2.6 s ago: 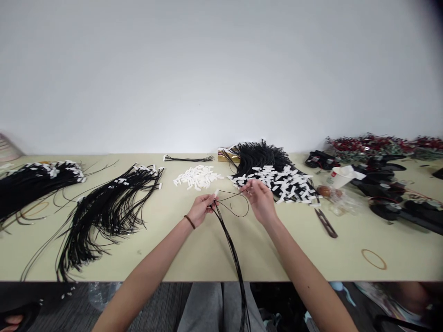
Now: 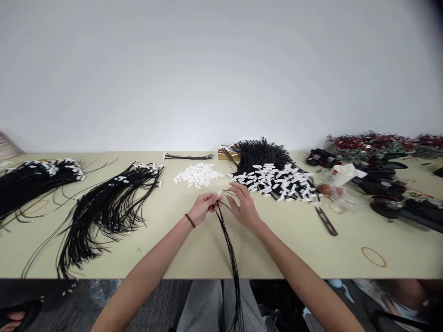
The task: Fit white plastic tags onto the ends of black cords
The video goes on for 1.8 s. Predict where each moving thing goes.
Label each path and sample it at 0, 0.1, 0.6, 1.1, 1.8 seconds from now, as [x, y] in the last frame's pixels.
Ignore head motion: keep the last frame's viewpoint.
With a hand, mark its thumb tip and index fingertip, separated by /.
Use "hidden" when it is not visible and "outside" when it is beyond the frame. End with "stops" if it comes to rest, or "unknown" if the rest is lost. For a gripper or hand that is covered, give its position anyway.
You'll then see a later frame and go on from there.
right hand: [230, 198]/[227, 193] [229, 200]/[225, 194] [223, 205]/[217, 204] [224, 203]/[218, 201] [273, 176]/[269, 172]

